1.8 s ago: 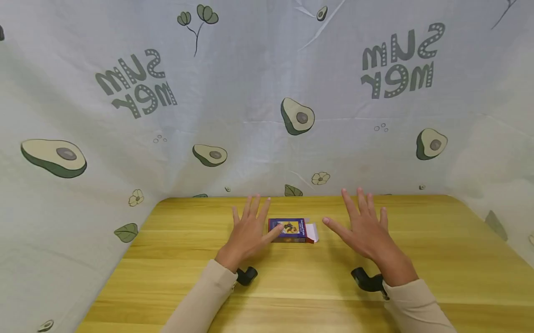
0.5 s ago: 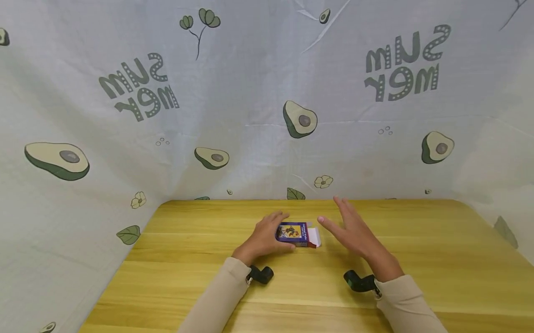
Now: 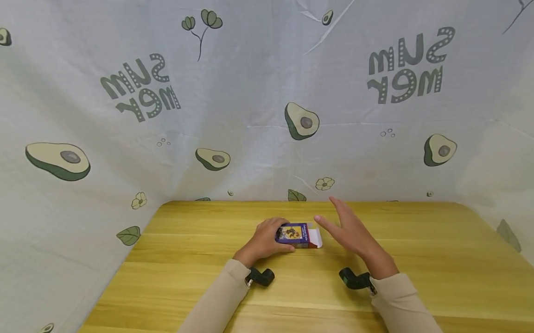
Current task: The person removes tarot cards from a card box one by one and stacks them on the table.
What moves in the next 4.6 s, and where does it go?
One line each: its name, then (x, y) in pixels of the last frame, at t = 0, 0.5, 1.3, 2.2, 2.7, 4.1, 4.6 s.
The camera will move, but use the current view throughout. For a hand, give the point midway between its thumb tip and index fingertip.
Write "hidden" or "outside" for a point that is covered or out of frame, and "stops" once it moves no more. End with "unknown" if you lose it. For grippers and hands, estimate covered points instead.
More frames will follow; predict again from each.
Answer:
purple tarot card box: (294, 235) (292, 226) (288, 224) (286, 225) stops
left hand: (302, 237) (301, 231) (298, 228) stops
right hand: (334, 208) (328, 203) (318, 209) (314, 217) (312, 222) (322, 218) (333, 215)

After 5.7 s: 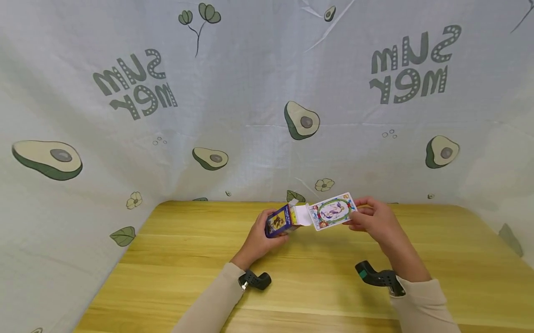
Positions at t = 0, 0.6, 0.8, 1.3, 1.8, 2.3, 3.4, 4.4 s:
tarot card with green wreath: (334, 211) (339, 218) (338, 223) (339, 231) (340, 236) (340, 242) (339, 249) (339, 250)
right hand: (361, 210) (364, 210) (362, 211) (358, 215) (358, 220) (359, 228) (355, 235) (354, 237)

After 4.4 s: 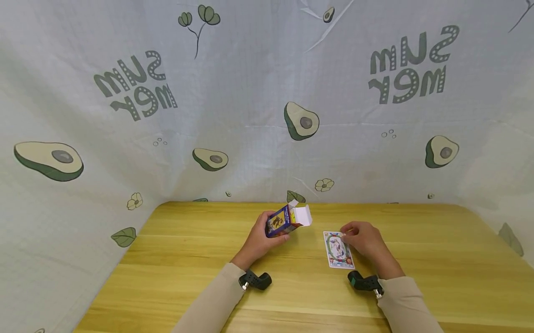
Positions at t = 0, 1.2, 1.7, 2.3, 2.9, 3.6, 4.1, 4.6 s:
right hand: (354, 237) (346, 216) (337, 208) (320, 207) (311, 219) (310, 224) stops

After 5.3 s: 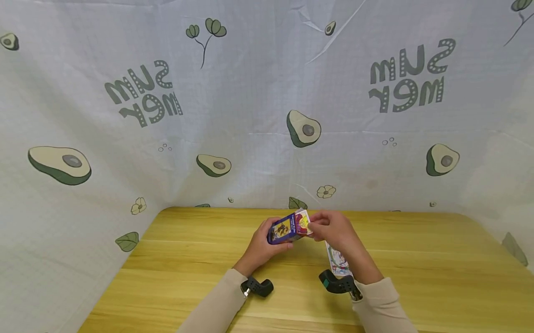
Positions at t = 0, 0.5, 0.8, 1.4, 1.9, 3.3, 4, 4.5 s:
tarot card with yellow sun and purple angel: (304, 222) (307, 221) (309, 221) (313, 219) (322, 218) (336, 218) (340, 226) (345, 231)
right hand: (320, 224) (328, 221) (333, 220) (340, 218) (352, 218) (364, 208) (363, 209) (362, 214)

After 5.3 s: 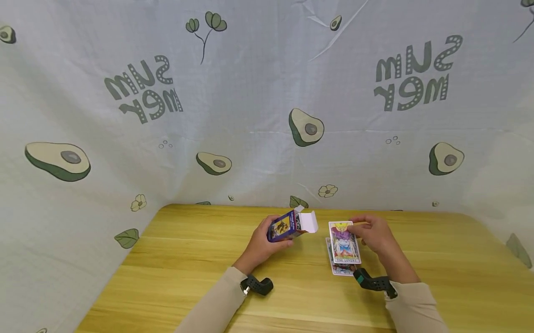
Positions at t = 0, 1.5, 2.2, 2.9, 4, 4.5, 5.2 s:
tarot card with yellow sun and purple angel: (345, 242) (343, 251) (341, 254) (339, 253) (339, 255) stops
right hand: (361, 226) (359, 238) (357, 241) (357, 242) (356, 244) (353, 236) (341, 221)

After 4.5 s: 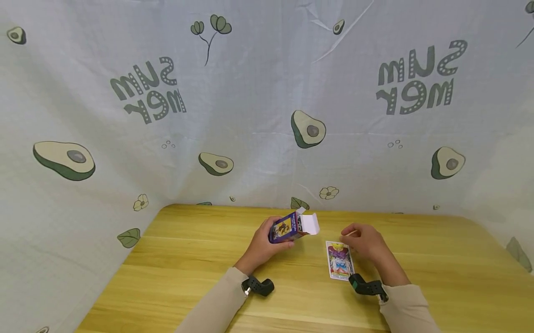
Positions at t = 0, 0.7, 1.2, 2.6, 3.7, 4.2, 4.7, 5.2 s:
right hand: (354, 239) (342, 224) (330, 218) (314, 228) (315, 228) (318, 226) (323, 224) (327, 222)

